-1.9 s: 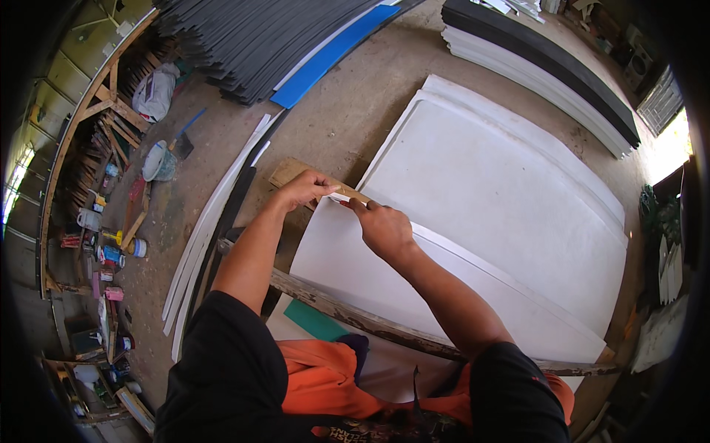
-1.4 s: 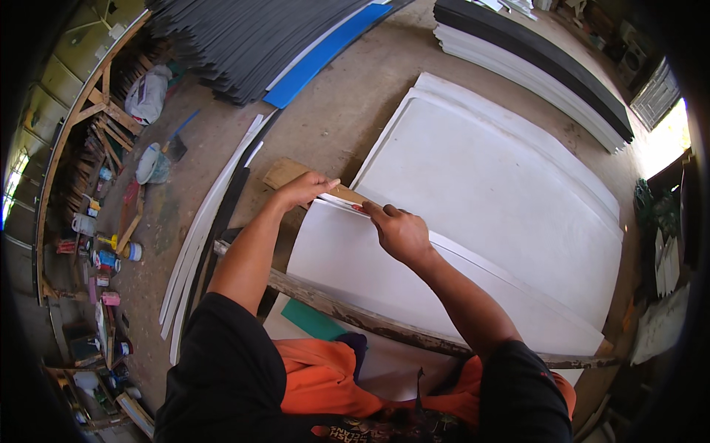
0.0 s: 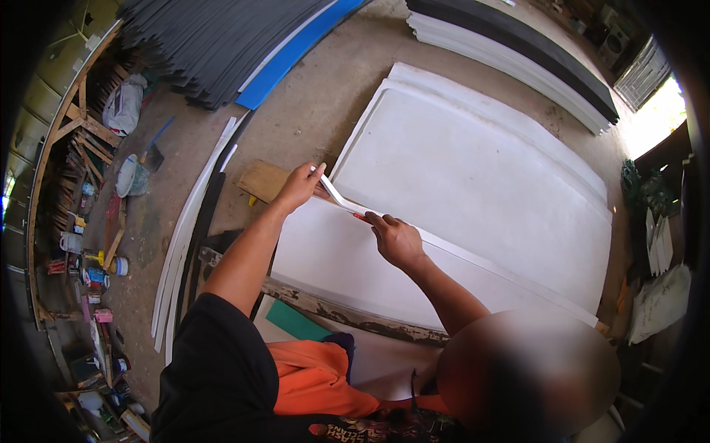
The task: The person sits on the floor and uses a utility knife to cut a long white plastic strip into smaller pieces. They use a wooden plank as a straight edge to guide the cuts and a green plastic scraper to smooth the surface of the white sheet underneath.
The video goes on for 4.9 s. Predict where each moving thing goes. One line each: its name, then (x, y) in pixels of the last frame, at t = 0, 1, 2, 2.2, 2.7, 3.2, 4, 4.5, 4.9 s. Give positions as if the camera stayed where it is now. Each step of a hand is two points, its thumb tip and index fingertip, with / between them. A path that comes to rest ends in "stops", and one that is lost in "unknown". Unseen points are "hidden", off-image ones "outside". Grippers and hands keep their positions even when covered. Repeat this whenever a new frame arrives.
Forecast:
red utility knife: (361, 217) (366, 217) (428, 229) (421, 227) (419, 247) (452, 231) (472, 206) (528, 243) (538, 281)
long narrow white strip: (449, 247) (449, 248) (470, 264) (475, 264) (482, 269) (497, 269) (504, 281) (515, 279) (511, 279)
large white foam sheet: (394, 297) (394, 297) (394, 297) (394, 297) (415, 315) (415, 322) stops
left hand: (324, 164)/(322, 177) (325, 149)/(326, 163) (403, 222)/(383, 234) (397, 216)/(377, 227) (385, 218)/(365, 231) (376, 204)/(377, 197) (484, 294)/(475, 284) (509, 278)/(477, 283) (512, 276)/(489, 270)
right hand: (375, 229)/(371, 215) (380, 230)/(374, 215) (432, 244)/(435, 243) (430, 238)/(432, 233) (435, 254)/(432, 246) (457, 240)/(461, 237) (470, 219)/(467, 222) (531, 257)/(532, 250) (541, 295)/(540, 291)

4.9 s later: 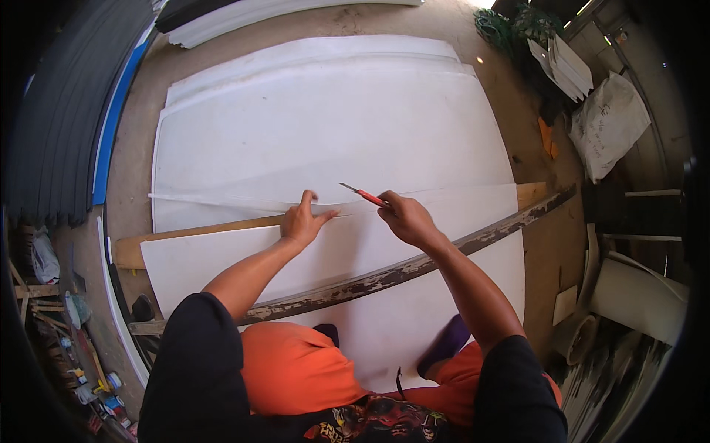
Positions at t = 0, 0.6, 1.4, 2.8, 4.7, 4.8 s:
red utility knife: (368, 196) (387, 231) (377, 232) (380, 224) (373, 226) (371, 222)
large white foam sheet: (355, 271) (357, 270) (349, 274) (340, 277) stops
left hand: (337, 207)/(314, 214) (345, 206)/(313, 224) (345, 222)/(312, 232) (333, 205)/(312, 225) stops
right hand: (381, 208)/(383, 203) (397, 240)/(399, 228) (390, 239)/(391, 229) (393, 229)/(397, 224) (385, 229)/(391, 227) (384, 228)/(391, 226)

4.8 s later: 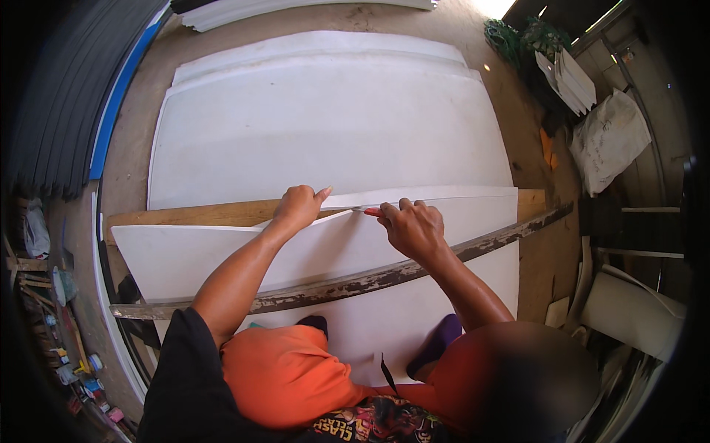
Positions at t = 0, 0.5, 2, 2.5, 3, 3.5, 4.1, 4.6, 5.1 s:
red utility knife: (372, 212) (385, 213) (357, 187) (347, 184) (349, 177) (393, 196) (386, 220) (389, 211) (381, 212)
left hand: (330, 189)/(309, 210) (331, 188)/(309, 210) (337, 196)/(315, 194) (354, 226)/(339, 213) (357, 226)/(347, 215) (356, 217)/(346, 215) (358, 215)/(340, 216) (355, 217)/(346, 211) (357, 218)/(349, 209)
right hand: (385, 218)/(392, 217) (397, 219)/(403, 215) (361, 200)/(369, 197) (363, 199)/(365, 199) (360, 189)/(367, 189) (403, 205)/(405, 198) (400, 228)/(397, 215) (402, 219)/(400, 210) (395, 220)/(394, 211)

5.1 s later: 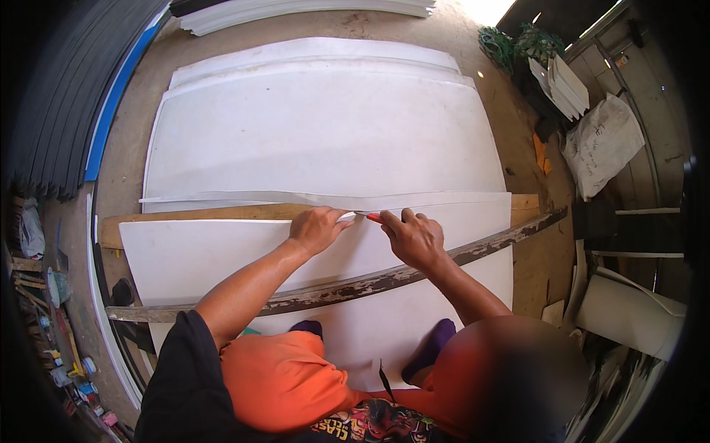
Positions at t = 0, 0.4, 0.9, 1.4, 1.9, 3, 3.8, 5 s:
red utility knife: (374, 217) (376, 218) (404, 215) (422, 211) (403, 187) (435, 201) (422, 215) (434, 213)
long narrow white strip: (331, 199) (331, 199) (331, 199) (331, 199) (367, 204) (389, 205) (386, 207) (378, 195)
large white foam sheet: (338, 272) (336, 273) (337, 273) (342, 276) (372, 269) (368, 281) stops
left hand: (350, 223)/(342, 214) (350, 224)/(346, 214) (351, 221)/(344, 211) (355, 228)/(344, 216) (338, 239)/(326, 221) (390, 226)/(378, 214) (395, 228)/(387, 214) (393, 227)/(382, 204)
right hand: (387, 225)/(386, 215) (394, 228)/(392, 221) (418, 224)/(418, 219) (432, 213)/(433, 214) (409, 196)/(413, 195) (445, 211)/(444, 204) (450, 216)/(437, 213) (457, 216)/(446, 212)

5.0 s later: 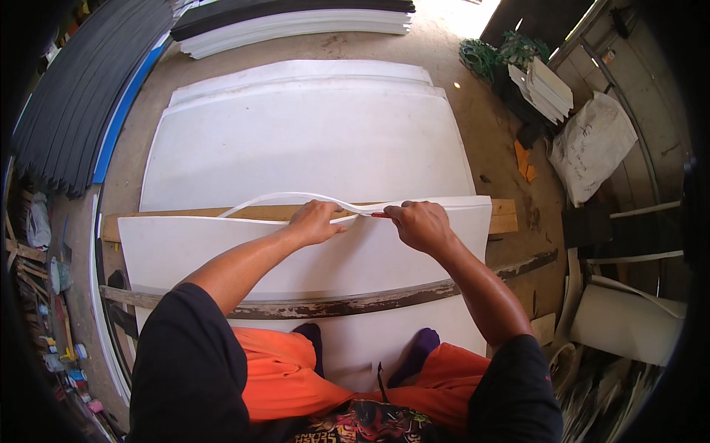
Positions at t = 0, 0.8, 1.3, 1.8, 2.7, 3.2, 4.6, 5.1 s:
red utility knife: (379, 215) (391, 212) (431, 202) (456, 201) (450, 225) (451, 225) (458, 223) (472, 223)
long narrow white strip: (327, 198) (320, 184) (325, 194) (354, 183) (355, 190) (352, 193) (350, 183) (348, 182)
large white foam sheet: (316, 282) (316, 285) (320, 284) (346, 276) (355, 284) stops
left hand: (344, 230)/(337, 208) (343, 231)/(333, 203) (359, 239)/(349, 207) (409, 210)/(391, 203) (413, 203)/(398, 212) (414, 206)/(402, 212) (412, 197)/(397, 213) (411, 196)/(398, 216)
right hand: (403, 217)/(394, 214) (413, 216)/(403, 217) (447, 201)/(438, 199) (461, 208)/(462, 197) (460, 235)/(459, 226) (462, 234)/(462, 228) (466, 232)/(468, 226) (478, 231)/(477, 224)

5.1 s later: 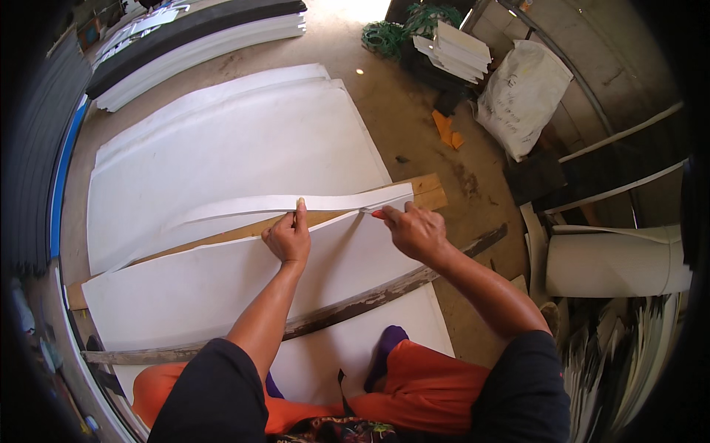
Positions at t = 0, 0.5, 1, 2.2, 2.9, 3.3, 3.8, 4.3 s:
red utility knife: (378, 214) (380, 212) (391, 224) (386, 212) (391, 209) (393, 207) stops
left hand: (304, 203)/(301, 225) (301, 201)/(300, 227) (355, 210)/(336, 206) (350, 201)/(339, 220) stops
right hand: (387, 222)/(386, 214) (388, 215)/(392, 214) (402, 231)/(403, 221) (394, 217)/(395, 215) (400, 214)/(401, 212) (400, 212)/(401, 208) stops

